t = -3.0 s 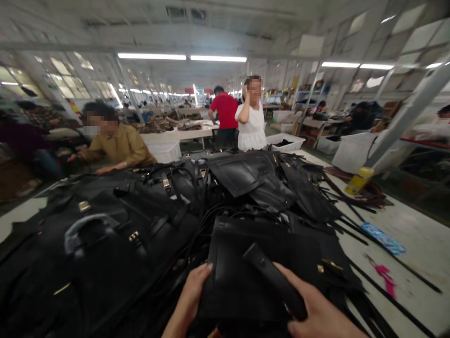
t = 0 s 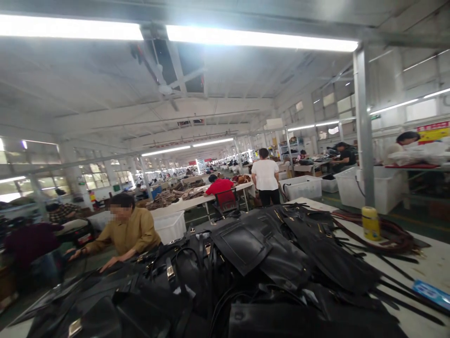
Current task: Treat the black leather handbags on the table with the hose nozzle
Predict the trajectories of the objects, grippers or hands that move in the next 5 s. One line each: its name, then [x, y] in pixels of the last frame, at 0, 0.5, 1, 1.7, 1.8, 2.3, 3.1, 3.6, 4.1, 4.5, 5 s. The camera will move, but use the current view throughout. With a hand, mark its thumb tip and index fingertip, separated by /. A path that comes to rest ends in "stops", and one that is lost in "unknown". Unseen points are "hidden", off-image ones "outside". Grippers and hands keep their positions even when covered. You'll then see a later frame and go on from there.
black hose nozzle: hidden hidden outside outside outside [337, 319] outside outside outside outside outside

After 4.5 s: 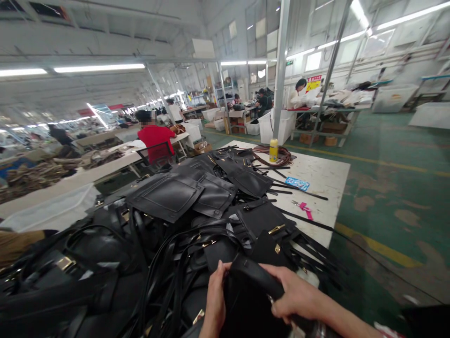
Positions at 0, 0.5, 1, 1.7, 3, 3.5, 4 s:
black hose nozzle: [259, 276] [269, 274] [300, 255] [225, 273] [245, 290] [240, 304] [239, 327]
black leather handbag: [246, 308] [259, 299] [187, 280] [195, 305] hidden outside outside
left hand: [225, 263]/[239, 264] [247, 289]/[245, 278] [156, 279]/[154, 275] [163, 313]/[161, 314] unknown
right hand: [277, 313]/[253, 265] [290, 315]/[265, 262] [316, 299]/[298, 247] [235, 297]/[220, 264] [271, 331]/[242, 275] outside/[240, 291] outside/[235, 313]

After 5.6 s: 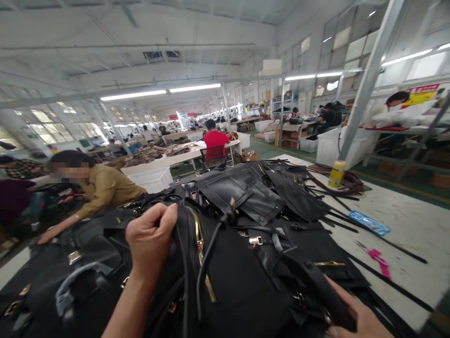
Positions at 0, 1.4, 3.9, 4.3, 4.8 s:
black hose nozzle: [318, 286] [317, 284] hidden [339, 300] [311, 314]
black leather handbag: [214, 268] [241, 305] [157, 221] [160, 224] [160, 224]
black leather handbag: [313, 251] [313, 251] [313, 251] [309, 253] [262, 314]
left hand: [178, 212]/[171, 233] [209, 300]/[185, 297] [154, 239]/[143, 240] [266, 253]/[266, 261] [179, 297]/[164, 293]
right hand: [336, 324]/[321, 274] [327, 320]/[312, 274] unknown

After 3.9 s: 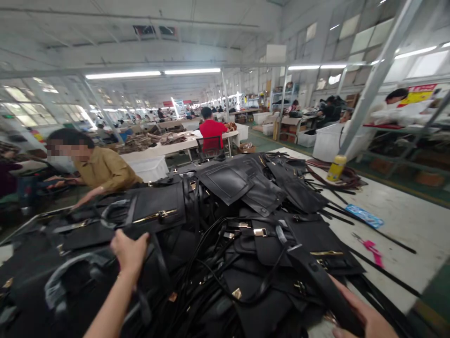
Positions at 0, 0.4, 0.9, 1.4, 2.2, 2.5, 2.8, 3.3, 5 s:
black hose nozzle: hidden [346, 290] [318, 304] [277, 327] outside [249, 320] [271, 332] [269, 315] [303, 253]
black leather handbag: [309, 240] [310, 243] [264, 300] [269, 300] [267, 300] [269, 294] [270, 296] [269, 293] hidden
left hand: [152, 229]/[140, 230] [270, 244]/[269, 252] [180, 287]/[164, 284] outside/[215, 337] outside/[212, 334] outside/[210, 333] outside/[208, 324] [215, 330]/[212, 325] unknown

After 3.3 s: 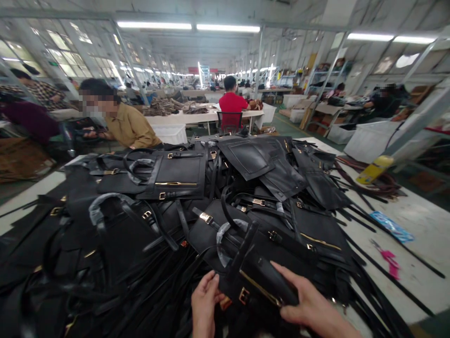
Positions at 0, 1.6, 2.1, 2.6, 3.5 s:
black hose nozzle: [273, 279] [321, 238] [302, 289] [308, 281] outside
black leather handbag: [271, 263] hidden hidden [241, 257] [239, 263]
right hand: [289, 312]/[271, 262] [334, 268]/[323, 232] [325, 335]/[295, 280] [331, 316]/[305, 268] outside

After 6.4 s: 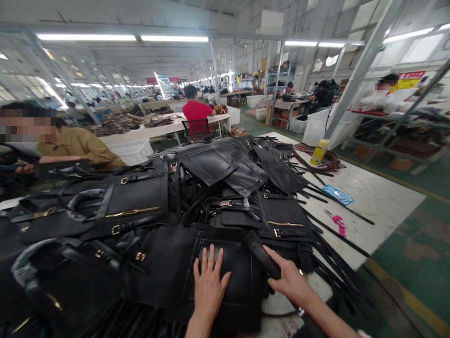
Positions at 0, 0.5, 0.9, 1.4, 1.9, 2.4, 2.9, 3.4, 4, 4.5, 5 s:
black hose nozzle: [262, 255] [254, 256] [210, 247] [208, 255] [250, 250] [260, 287] [241, 269] [203, 312] [186, 324] [185, 321] [189, 322]
black leather handbag: [214, 277] [212, 281] [206, 284] [200, 289] [200, 261] [202, 261] [205, 264] [206, 279] stops
left hand: [224, 271]/[223, 251] [225, 282]/[225, 258] [228, 291]/[225, 265] [232, 290]/[226, 267] [221, 251]/[216, 235] [223, 253]/[217, 236] [213, 257]/[216, 244] [172, 328]/[169, 321] [175, 326]/[174, 319] [171, 329]/[164, 320] unknown
right hand: [275, 281]/[264, 248] [267, 284]/[253, 246] [213, 263]/[202, 243] [219, 273]/[204, 252] [265, 279]/[250, 241] [280, 322]/[257, 277] [252, 300]/[243, 261] outside/[201, 297] outside/[183, 310] outside/[180, 307] outside/[190, 313]

